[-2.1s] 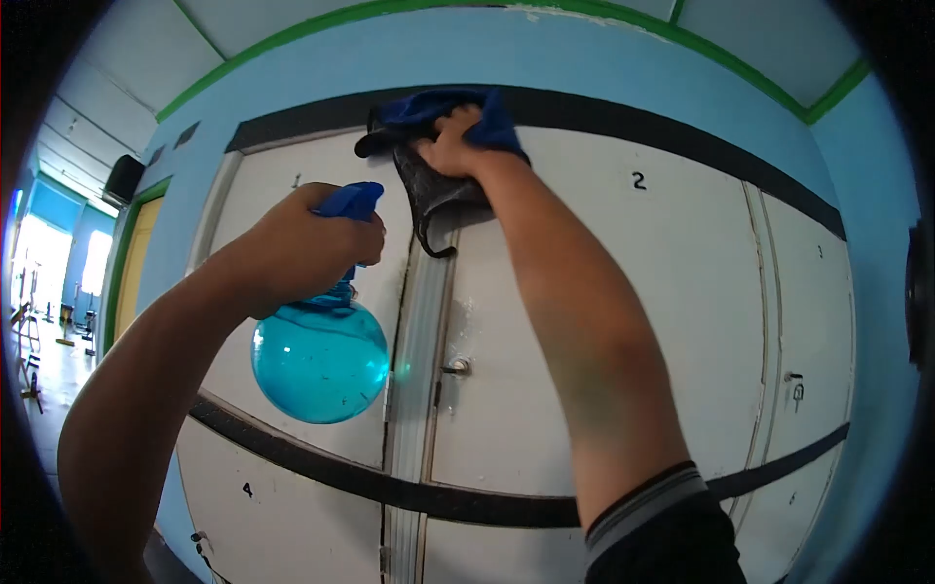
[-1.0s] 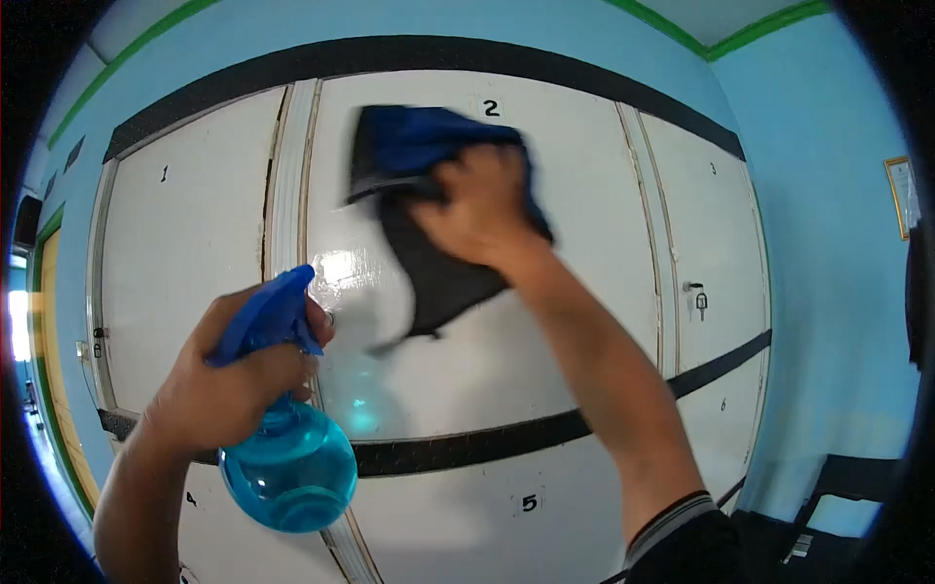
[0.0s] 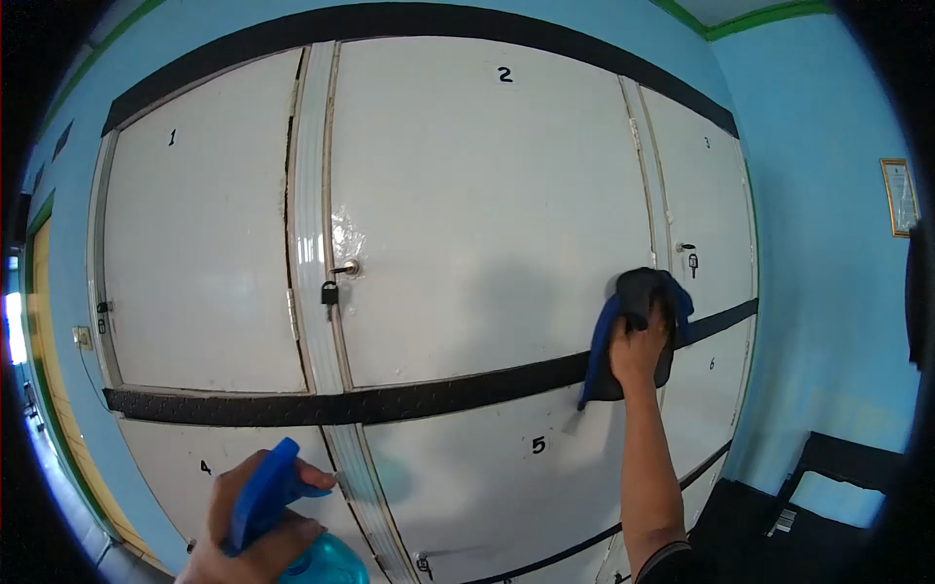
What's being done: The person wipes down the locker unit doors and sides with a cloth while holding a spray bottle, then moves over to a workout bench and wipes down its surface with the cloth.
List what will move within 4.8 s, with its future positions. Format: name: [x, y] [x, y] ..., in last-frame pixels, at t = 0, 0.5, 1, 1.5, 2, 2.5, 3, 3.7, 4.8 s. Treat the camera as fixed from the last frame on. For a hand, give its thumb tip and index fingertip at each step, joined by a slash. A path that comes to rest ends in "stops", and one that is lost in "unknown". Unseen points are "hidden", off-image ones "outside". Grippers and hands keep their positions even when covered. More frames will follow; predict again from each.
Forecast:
blue spray bottle: [295, 531] [370, 531] [324, 579] outside outside outside outside outside outside
blue and grey cloth: [637, 324] [384, 407] [639, 375] [491, 464] [496, 453] [429, 554] [632, 469] [606, 518] [584, 553]
left hand: [313, 541]/[289, 450] [380, 524]/[371, 459] [331, 574]/[298, 505] outside/[370, 553] outside outside outside outside outside
right hand: [611, 316]/[628, 292] [368, 448]/[392, 392] [622, 360]/[639, 350] [473, 501]/[492, 464] [436, 492]/[453, 452] [410, 572]/[396, 547] [593, 481]/[599, 471] [582, 539]/[583, 523] [571, 565]/[564, 559]

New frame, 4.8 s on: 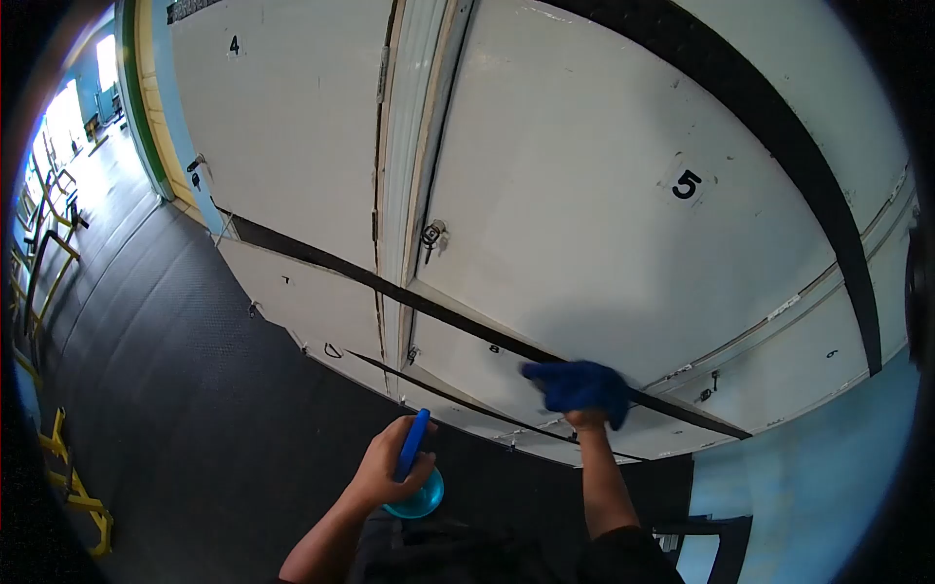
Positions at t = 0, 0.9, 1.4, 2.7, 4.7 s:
blue spray bottle: [413, 473] [316, 431] [400, 424] [415, 460] [384, 444]
blue and grey cloth: [581, 388] [408, 328] [607, 407] [467, 352] [390, 392]
left hand: [427, 460]/[428, 429] [326, 422]/[330, 397] [409, 422]/[419, 402] [428, 454]/[431, 441] [389, 441]/[390, 427]
right hand: [560, 389]/[561, 375] [392, 333]/[386, 316] [590, 391]/[603, 384] [450, 370]/[457, 361] [398, 396]/[395, 389]

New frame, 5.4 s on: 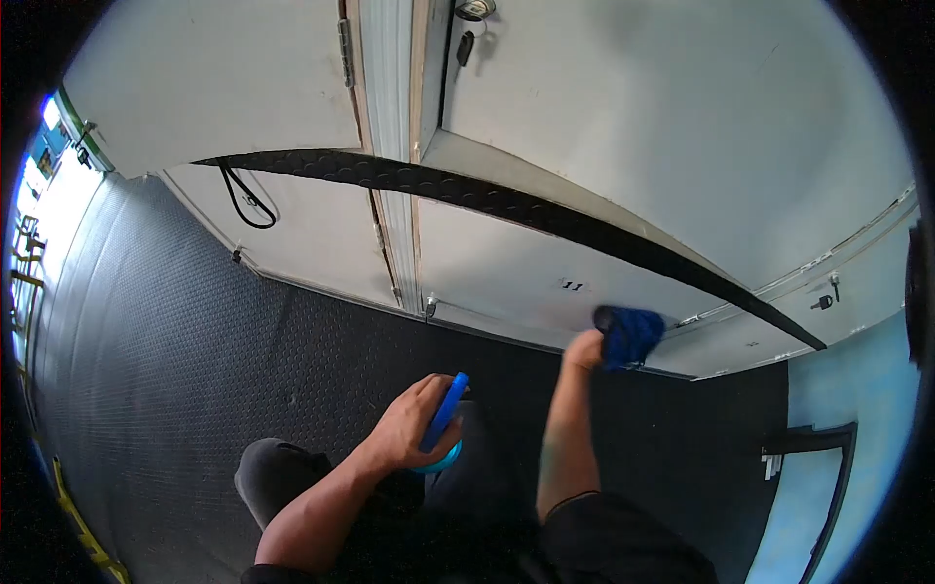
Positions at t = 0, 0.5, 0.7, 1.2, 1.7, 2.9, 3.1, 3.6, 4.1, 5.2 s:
blue spray bottle: [440, 431] [423, 420] [452, 425] [432, 436] [465, 436] [377, 512] outside hidden hidden hidden
blue and grey cloth: [630, 334] [523, 319] [627, 346] [435, 331] [585, 363] [458, 441] [480, 529] hidden hidden hidden
left hand: [456, 424]/[461, 386] [437, 414]/[440, 376] [467, 419]/[471, 385] [441, 427]/[443, 395] [473, 427]/[475, 399] [396, 508]/[423, 461] outside unknown
right hand: [593, 321]/[599, 313] [506, 320]/[516, 311] [619, 336]/[605, 336] [412, 339]/[416, 321] [575, 351]/[576, 355] [478, 441]/[451, 423] [510, 501]/[474, 457] unknown

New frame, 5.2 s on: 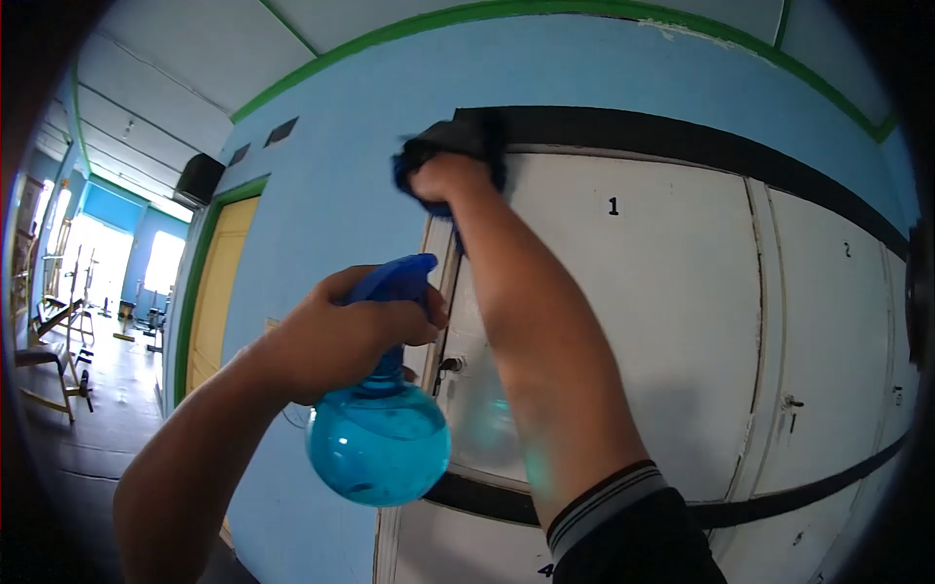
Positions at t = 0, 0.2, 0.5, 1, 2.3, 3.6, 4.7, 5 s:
blue spray bottle: [380, 409] [367, 410] [357, 456] [332, 498] outside outside hidden hidden
blue and grey cloth: [450, 161] [441, 186] [740, 260] [445, 300] [689, 518] outside outside outside
left hand: [417, 332]/[428, 308] [409, 339]/[422, 317] [409, 396]/[434, 366] [372, 443]/[396, 409] [325, 575]/[349, 526] outside unknown
right hand: [409, 177]/[420, 167] [414, 210]/[435, 199] [716, 228]/[736, 192] [411, 320]/[433, 259] [658, 519]/[680, 497] outside outside outside

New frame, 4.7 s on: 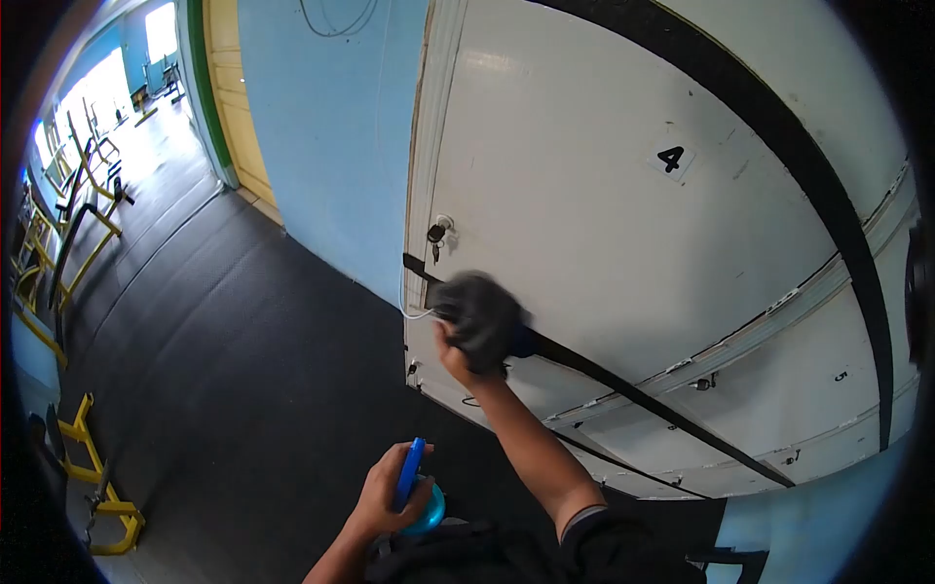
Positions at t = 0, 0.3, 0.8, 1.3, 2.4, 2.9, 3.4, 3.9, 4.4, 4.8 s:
blue spray bottle: [416, 491] [409, 495] [342, 463] [293, 431] [283, 436] [329, 450] [371, 458] [376, 440] [382, 440] [383, 428]
blue and grey cloth: [481, 318] [582, 402] [427, 336] [468, 363] [496, 397] [435, 384] [496, 416] [469, 403] [445, 399] [494, 432]
left hand: [427, 485]/[427, 448] [419, 486]/[419, 453] [351, 459]/[357, 432] [299, 428]/[306, 407] [288, 431]/[292, 415] [331, 445]/[336, 428] [373, 456]/[375, 442] [379, 438]/[382, 425] [387, 438]/[389, 424] [385, 431]/[386, 416]
right hand: [445, 331]/[452, 322] [554, 405]/[564, 400] [401, 336]/[413, 326] [454, 357]/[467, 354] [496, 388]/[503, 387] [436, 391]/[448, 387] [493, 411]/[506, 412] [459, 400]/[474, 400] [434, 397]/[445, 393] [476, 432]/[490, 427]

